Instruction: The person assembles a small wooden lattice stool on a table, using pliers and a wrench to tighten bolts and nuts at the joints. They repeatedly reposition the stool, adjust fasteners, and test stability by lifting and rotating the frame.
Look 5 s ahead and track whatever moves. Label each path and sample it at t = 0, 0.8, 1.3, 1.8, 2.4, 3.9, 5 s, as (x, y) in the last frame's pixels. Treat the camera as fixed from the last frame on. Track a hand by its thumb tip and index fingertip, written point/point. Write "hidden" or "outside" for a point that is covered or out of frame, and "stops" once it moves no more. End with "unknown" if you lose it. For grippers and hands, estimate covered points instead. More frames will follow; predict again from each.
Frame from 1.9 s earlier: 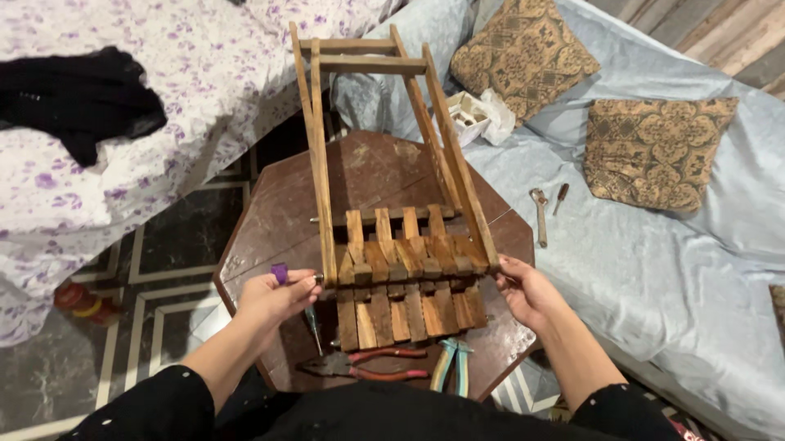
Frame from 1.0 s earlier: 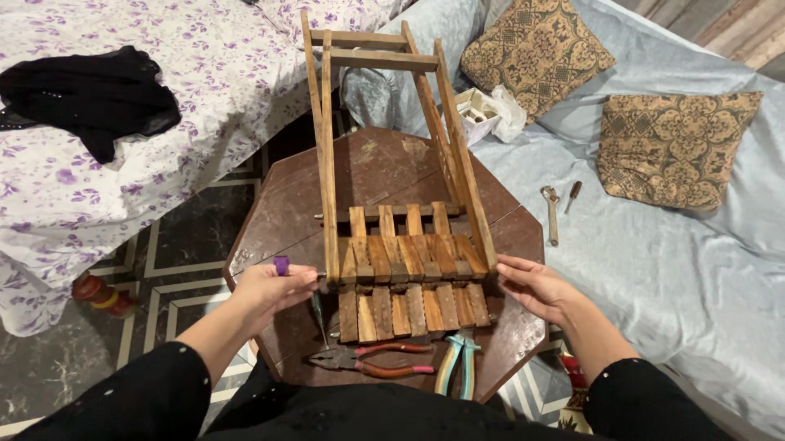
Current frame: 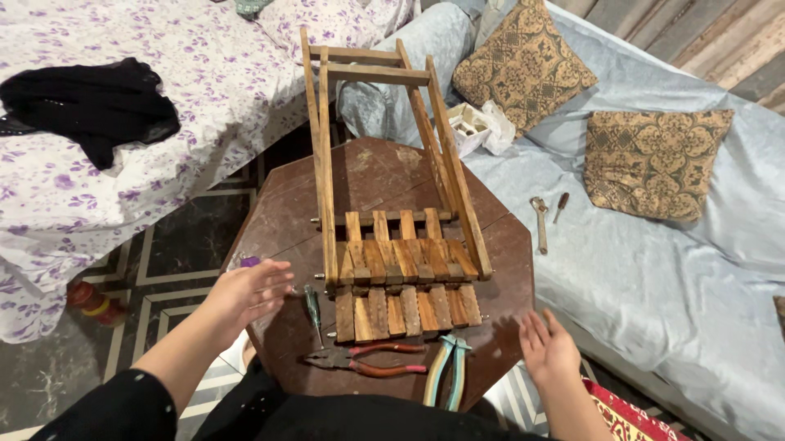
wooden lattice folding stool: (390, 229) (390, 229) (390, 229) (390, 229) (396, 240) (402, 219) (389, 212)
left hand: (268, 262)/(287, 268) (240, 266)/(289, 279) (337, 277)/(356, 279) (458, 354)/(442, 281) (435, 367)/(450, 280) (411, 302)/(425, 255) (316, 229)/(315, 235)
right hand: (553, 322)/(545, 309) (545, 387)/(535, 375) (558, 359)/(541, 354) (523, 271)/(499, 279) (492, 251)/(470, 297) (446, 330)/(440, 321) (512, 235)/(500, 234)

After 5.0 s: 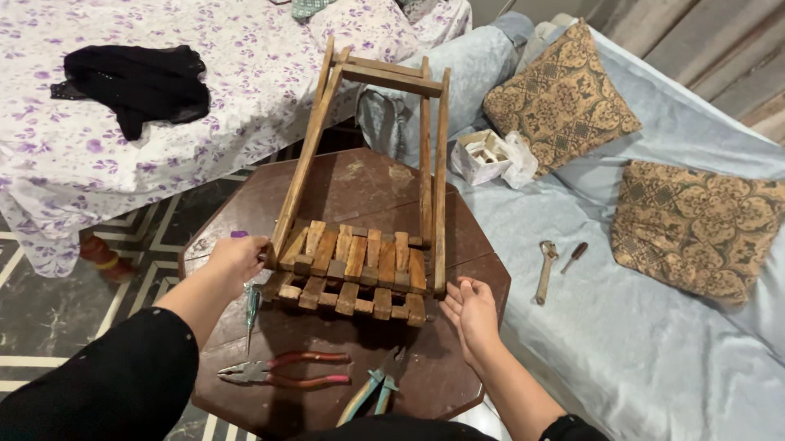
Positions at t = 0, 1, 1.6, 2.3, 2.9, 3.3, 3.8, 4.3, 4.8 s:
wooden lattice folding stool: (362, 233) (360, 257) (359, 251) (364, 250) (360, 249) (355, 257) (354, 264) (355, 272) (352, 277)
left hand: (266, 238)/(265, 243) (221, 266)/(229, 265) (253, 281)/(253, 268) (259, 286)/(262, 278) (240, 303)/(246, 295) (261, 335)/(230, 313) (273, 355)/(232, 314) (321, 360)/(213, 324) (333, 379)/(185, 344)
right hand: (468, 282)/(460, 279) (516, 274)/(500, 272) (492, 321)/(482, 318) (456, 314)/(470, 311) (474, 304)/(482, 307) (464, 327)/(467, 326) (477, 332)/(454, 342) (481, 321)/(465, 323) (462, 338)/(443, 344)

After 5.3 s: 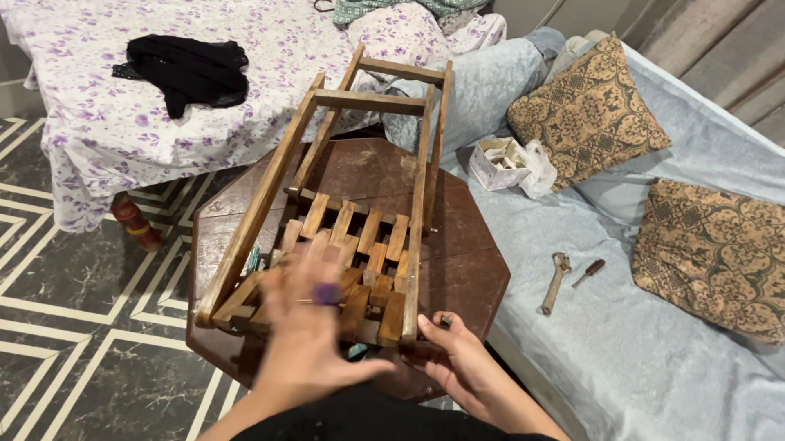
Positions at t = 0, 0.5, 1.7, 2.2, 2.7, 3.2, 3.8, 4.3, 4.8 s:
wooden lattice folding stool: (337, 243) (339, 237) (337, 236) (336, 233) (338, 235) (343, 234) (350, 237) (346, 238) (341, 206)
left hand: (391, 369)/(332, 245) (426, 338)/(385, 250) (414, 350)/(379, 242) (418, 345)/(375, 227) (415, 344)/(371, 228) (418, 345)/(391, 245) (360, 301)/(325, 254) (197, 282)/(213, 289) (129, 146)/(158, 131)
right hand: (427, 317)/(428, 322) (451, 324)/(441, 328) (435, 339)/(434, 325) (434, 337)/(433, 323) (430, 330)/(435, 326) (435, 337)/(429, 324) (433, 337)/(432, 346) (442, 320)/(439, 331) (537, 217)/(518, 241)

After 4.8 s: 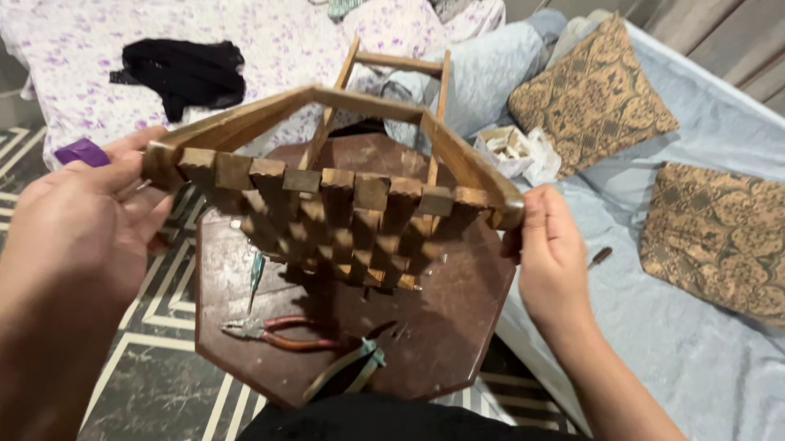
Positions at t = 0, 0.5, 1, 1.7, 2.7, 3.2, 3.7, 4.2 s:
wooden lattice folding stool: (343, 196) (344, 143) (339, 224) (338, 243) (339, 242) (331, 247) (313, 245) (280, 234)
left hand: (138, 145)/(165, 130) outside (151, 180)/(166, 154) (191, 232)/(193, 203) (275, 269)/(190, 228) (181, 285)/(195, 254) (197, 272)/(207, 266) (213, 298)/(234, 308)
right hand: (532, 199)/(515, 223) (720, 81)/(651, 101) (501, 223)/(491, 242) (469, 277)/(466, 285) (448, 282)/(440, 269) (439, 286)/(434, 277) (367, 228)/(369, 223) (249, 218)/(269, 211)

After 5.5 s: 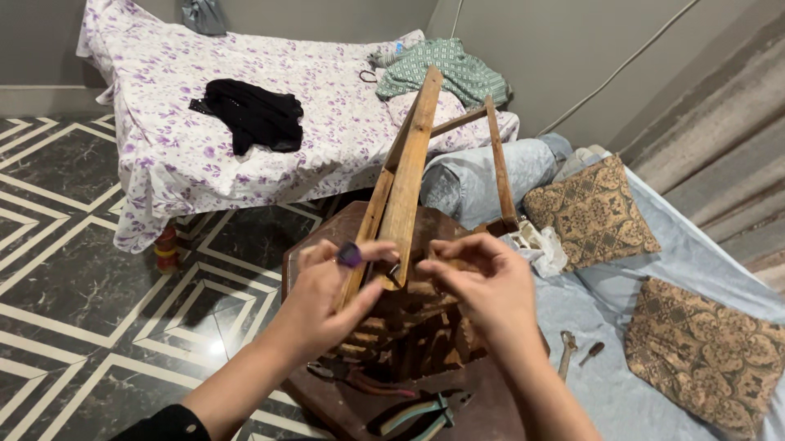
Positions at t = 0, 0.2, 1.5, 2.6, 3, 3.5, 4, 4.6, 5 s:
small metal cap nut: hidden (442, 288) (404, 273) (404, 262) (401, 268) (398, 269) (396, 270) (404, 263) (402, 269)
left hand: (380, 287)/(391, 253) (359, 236)/(368, 255) (363, 241)/(376, 249) (359, 233)/(378, 243) (358, 232)/(376, 244) (354, 231)/(374, 248) stops
right hand: (434, 260)/(442, 248) (444, 264)/(443, 262) (422, 278)/(404, 262) (403, 275)/(407, 257) (413, 279)/(400, 253) (427, 283)/(398, 263) (423, 279)/(400, 258) (384, 277)/(419, 246) (419, 271)/(456, 198)

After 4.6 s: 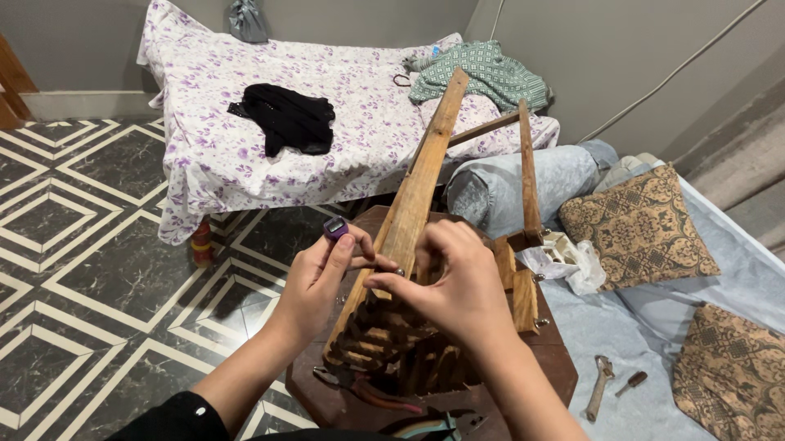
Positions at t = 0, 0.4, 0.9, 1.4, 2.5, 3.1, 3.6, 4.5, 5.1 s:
right hand: (376, 285)/(416, 255) (414, 281)/(460, 207) (383, 291)/(428, 229) (392, 281)/(435, 223) (392, 281)/(424, 209) (389, 278)/(439, 215) (394, 276)/(460, 200) (392, 281)/(437, 210) (392, 277)/(436, 214)

